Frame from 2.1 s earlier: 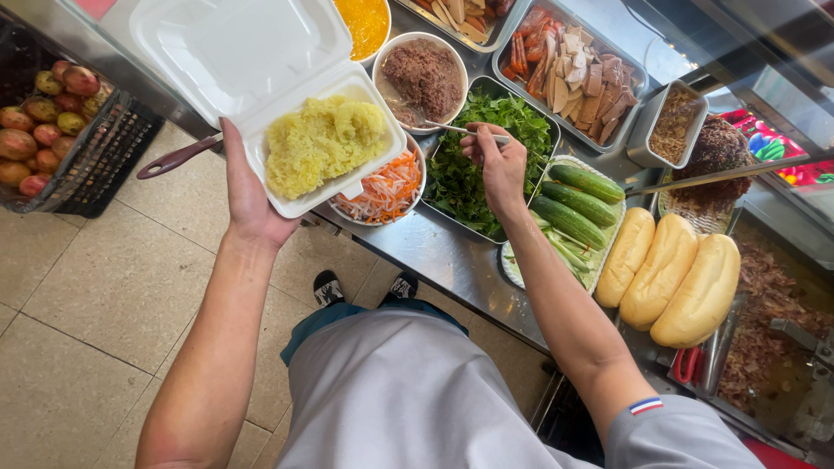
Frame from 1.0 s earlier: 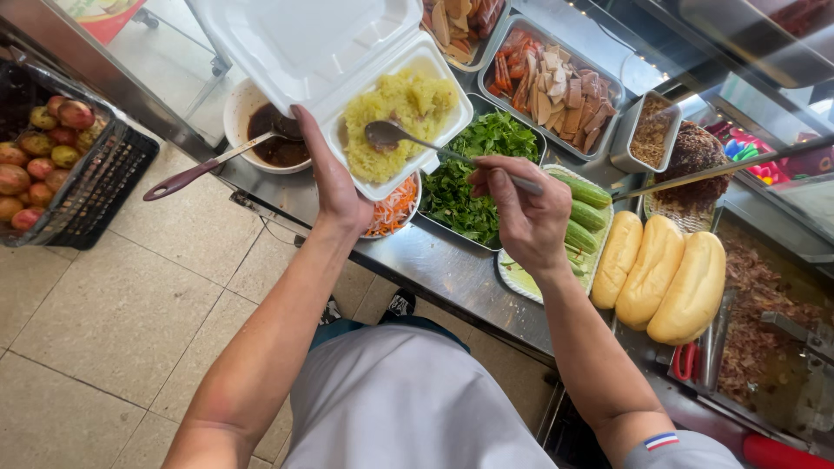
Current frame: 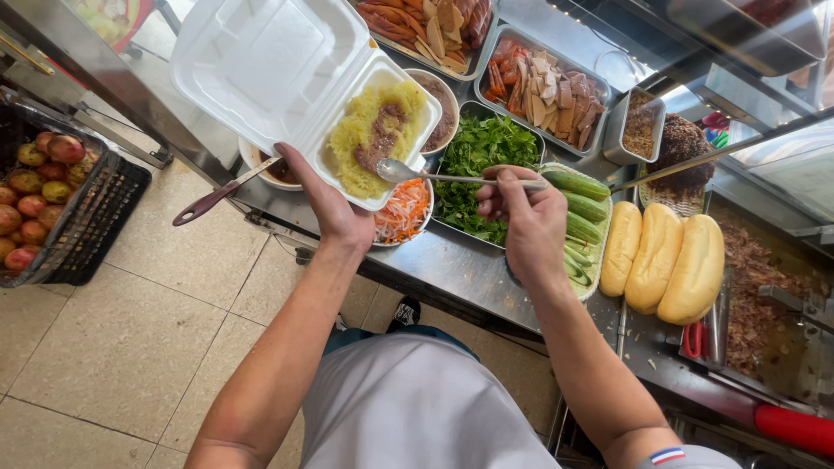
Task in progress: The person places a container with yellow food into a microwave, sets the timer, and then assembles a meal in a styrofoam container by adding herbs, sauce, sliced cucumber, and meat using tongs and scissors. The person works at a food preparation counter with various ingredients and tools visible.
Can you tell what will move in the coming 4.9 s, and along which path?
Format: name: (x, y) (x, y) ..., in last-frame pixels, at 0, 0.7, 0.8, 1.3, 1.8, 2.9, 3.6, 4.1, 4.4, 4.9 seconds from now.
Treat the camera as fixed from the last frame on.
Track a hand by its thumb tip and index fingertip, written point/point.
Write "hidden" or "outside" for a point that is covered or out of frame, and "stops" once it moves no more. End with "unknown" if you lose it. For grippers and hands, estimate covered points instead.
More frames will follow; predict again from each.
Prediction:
white styrofoam clamshell container: (319, 102) (469, 136) (527, 149) (791, 337) outside outside (755, 365) (732, 315) (701, 291) (676, 285)
long metal spoon: (456, 179) hidden hidden hidden hidden hidden hidden hidden hidden (464, 153)
red squeeze bottle: (795, 427) (795, 427) (795, 427) (795, 427) (795, 427) (795, 427) (795, 427) outside outside (800, 407)
left hand: (279, 153)/(314, 116) (400, 140)/(437, 126) (457, 145)/(501, 142) (768, 304)/(785, 324) outside outside (715, 344)/(717, 353) (689, 300)/(687, 298) (654, 282)/(668, 283) (637, 278)/(653, 289)
right hand: (503, 174)/(485, 173) (483, 187)/(498, 153) (544, 205)/(565, 179) outside outside outside outside outside outside (774, 411)/(817, 382)

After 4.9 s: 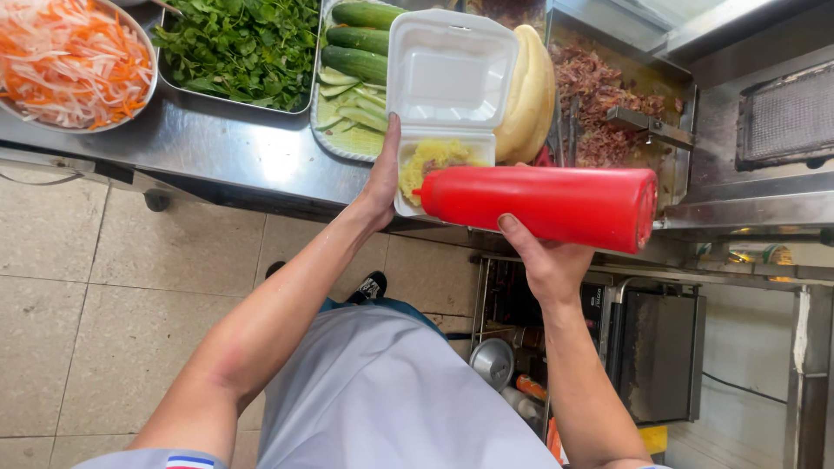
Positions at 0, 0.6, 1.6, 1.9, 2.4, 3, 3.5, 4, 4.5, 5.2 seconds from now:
white styrofoam clamshell container: (446, 120) (442, 123) (571, 135) (540, 120) (430, 142) (420, 162) (418, 153) stops
red squeeze bottle: (537, 206) (598, 209) (661, 231) (695, 232) stops
cucumber strips: hidden hidden hidden hidden hidden hidden (347, 92) (347, 92) (347, 92) (382, 99)
left hand: (394, 120)/(440, 133) (385, 116)/(431, 127) (497, 118)/(534, 134) (448, 96)/(487, 105) (351, 137)/(394, 134) (371, 147)/(371, 181) (334, 108)/(333, 99) (333, 100)/(323, 88) (333, 97)/(323, 90) (357, 112)/(359, 98)
right hand: (505, 216)/(541, 174) (571, 210)/(622, 186) (696, 249)/(655, 230) (693, 240)/(652, 219) (514, 195)/(519, 189) (496, 199)/(501, 193) (561, 181)/(571, 171) (552, 178)/(557, 171) (551, 182)/(555, 171) (531, 169)/(529, 168)

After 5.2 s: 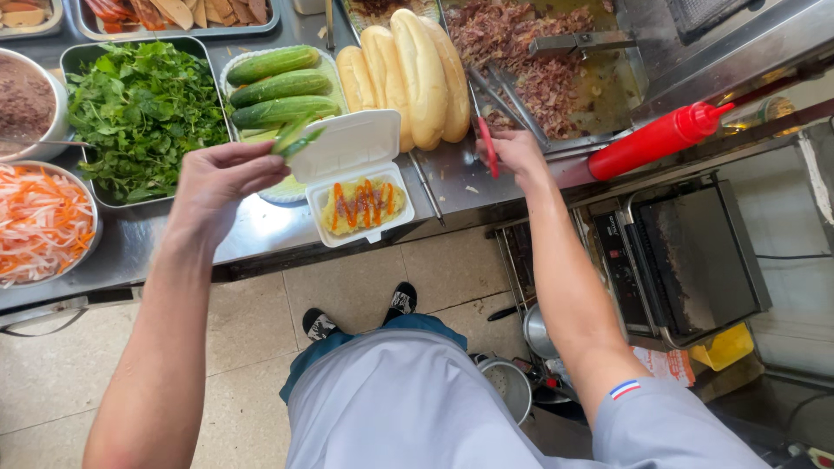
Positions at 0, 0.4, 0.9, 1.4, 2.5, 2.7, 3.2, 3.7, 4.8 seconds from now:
white styrofoam clamshell container: (352, 175) (352, 175) (352, 175) (352, 175) (334, 134) (344, 117) (365, 72) (291, 66) outside
red-handled scissors: (485, 137) (473, 218) (406, 241) (391, 244) (469, 158) (502, 164) (500, 154) stops
metal tongs: (511, 104) (511, 104) (511, 104) (511, 104) (511, 104) (511, 104) (511, 104) (546, 80) (57, 220)
cucumber strips: (294, 138) (355, 170) (367, 196) (371, 185) (349, 180) (352, 160) (369, 125) (314, 109) outside
left hand: (275, 160)/(274, 146) (340, 189)/(339, 179) (353, 196)/(356, 195) (351, 198)/(348, 197) (290, 175)/(317, 163) (292, 152)/(327, 138) (319, 125)/(352, 115) (251, 120)/(289, 91) outside
right hand: (480, 139)/(480, 138) (478, 224)/(456, 225) (407, 249)/(392, 258) (394, 255)/(382, 267) (450, 176)/(465, 153) (487, 164)/(518, 152) (515, 130)/(527, 115) (556, 104)/(570, 97) (101, 230)/(75, 201)

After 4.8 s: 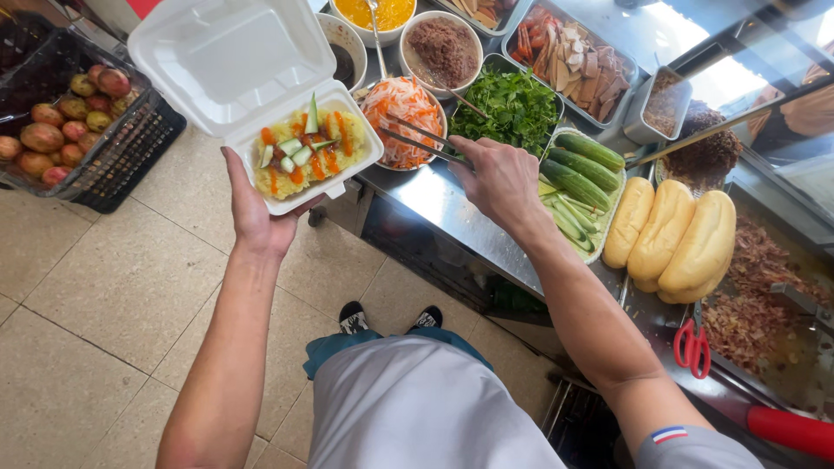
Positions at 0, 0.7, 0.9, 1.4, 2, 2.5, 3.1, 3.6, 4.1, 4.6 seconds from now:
white styrofoam clamshell container: (267, 104) (288, 101) (287, 104) (306, 102) (372, 108) (421, 109) (481, 66) (467, 31) (484, 27) (444, 23)
metal tongs: (430, 141) (459, 136) (458, 137) (472, 120) (473, 177) (492, 198) (669, 144) (620, 97) (611, 70) (551, 66)
cucumber strips: (296, 147) (310, 145) (308, 148) (323, 144) hidden hidden hidden hidden hidden hidden
bunch of shredded pickled carrot and radish: hidden hidden (402, 109) (396, 76) (380, 149) (427, 152) (496, 103) (484, 68) (493, 60) hidden
pale pork roll slice: hidden hidden hidden hidden hidden hidden hidden (583, 73) (531, 38) (443, 68)
left hand: (224, 150)/(274, 124) (246, 146)/(291, 126) (242, 150)/(287, 129) (261, 141)/(309, 124) (312, 139)/(369, 122) (362, 137)/(414, 129) (435, 92)/(478, 88) (430, 61)/(466, 52) (444, 46)/(481, 46) (400, 42)/(440, 38)
right hand: (451, 168)/(453, 139) (478, 159)/(482, 134) (478, 162)/(481, 137) (508, 152)/(512, 127) (518, 210)/(525, 180) (523, 246)/(536, 206) (658, 171)/(677, 160) (613, 117)/(624, 106) (625, 119)/(622, 101) (568, 116)/(574, 89)

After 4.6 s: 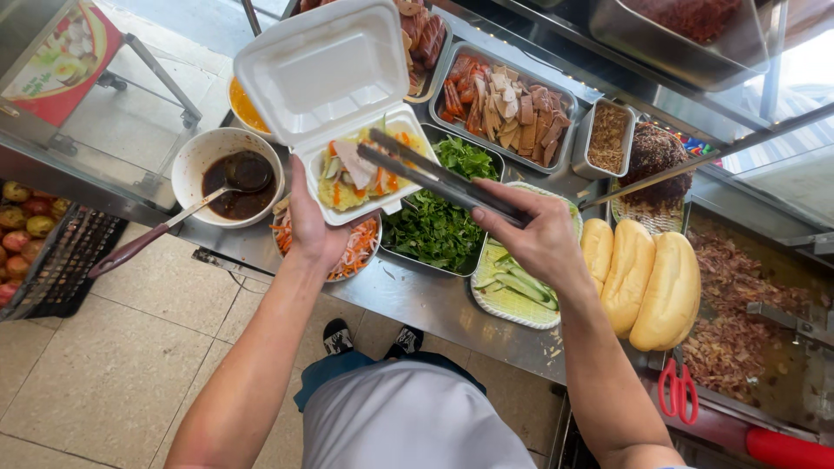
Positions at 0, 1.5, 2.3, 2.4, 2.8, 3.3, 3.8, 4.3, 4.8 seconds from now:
white styrofoam clamshell container: (341, 120) (230, 118) (534, 261) (548, 276) (543, 272) stops
red-handled scissors: (678, 383) (678, 383) (678, 383) (678, 383) (678, 383) (678, 383) (678, 383) (690, 373) (684, 419)
metal tongs: (443, 180) (370, 63) (683, 301) (707, 327) (681, 355) (622, 349) (761, 370) (723, 371) (723, 371)
bunch of shredded pickled carrot and radish: hidden (277, 152) (544, 300) (556, 317) (549, 307) hidden hidden hidden hidden
pale pork roll slice: (352, 162) (251, 169) (519, 290) (531, 308) (523, 294) (541, 306) stops
pink sausage strip: hidden (318, 49) (674, 230) (701, 254) (644, 285) (570, 296) (564, 298) (566, 295) (565, 285)
left hand: (292, 155)/(341, 135) (180, 165)/(229, 140) (486, 266)/(511, 273) (502, 281)/(518, 285) (506, 271)/(511, 289) (564, 294)/(564, 278) (560, 295)/(554, 283) (559, 296)/(557, 282) (552, 283)/(551, 270)
right hand: (479, 211)/(484, 178) (387, 78)/(387, 57) (699, 341)/(710, 325) (718, 368)/(732, 353) (712, 396)/(709, 372) (657, 382)/(648, 358) (750, 393)/(762, 389) (682, 398)/(705, 385) (669, 435)/(674, 415)

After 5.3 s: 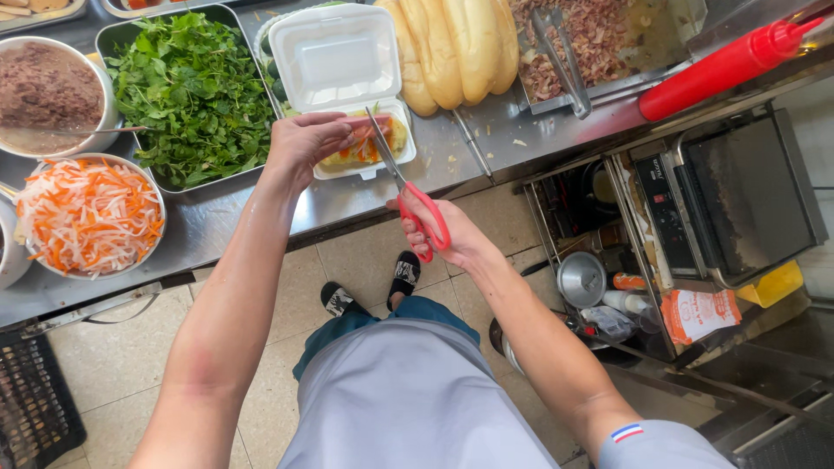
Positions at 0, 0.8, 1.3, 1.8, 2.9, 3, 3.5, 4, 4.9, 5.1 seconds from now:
white styrofoam clamshell container: (345, 96) (345, 96) (345, 96) (318, 69) (415, 24) (433, 11) outside outside outside outside
red-handled scissors: (407, 189) (399, 195) (418, 118) (400, 101) (375, 93) stops
metal tongs: (562, 63) (562, 63) (562, 63) (562, 63) (562, 63) (572, 69) (576, 51) (622, 64) (681, 33) (709, 25)
pale pork roll slice: (345, 127) (345, 127) (345, 127) (308, 106) (423, 69) (448, 55) (494, 18) outside (528, 10) (534, 10)
pink sausage strip: (361, 125) (362, 129) (371, 129) (344, 107) (454, 77) (471, 62) (509, 20) outside hidden hidden
pinch of shredded meat: hidden hidden hidden hidden hidden hidden hidden (574, 37) (576, 9) (555, 20)
left hand: (346, 126)/(345, 117) (352, 122)/(337, 109) (305, 133)/(310, 145) (251, 114)/(290, 108) (362, 53)/(393, 36) (389, 44)/(415, 26) (434, 22)/(459, 15) (442, 2)/outside (468, 6)/outside (475, 5)/outside
right hand: (408, 192)/(389, 206) (404, 199)/(389, 212) (407, 125)/(418, 111) (390, 112)/(395, 96) (563, 108)/(585, 98) (571, 103)/(591, 93) (588, 74)/(592, 55) (638, 84)/(640, 68) (711, 71)/(718, 36) (731, 75)/(742, 34)

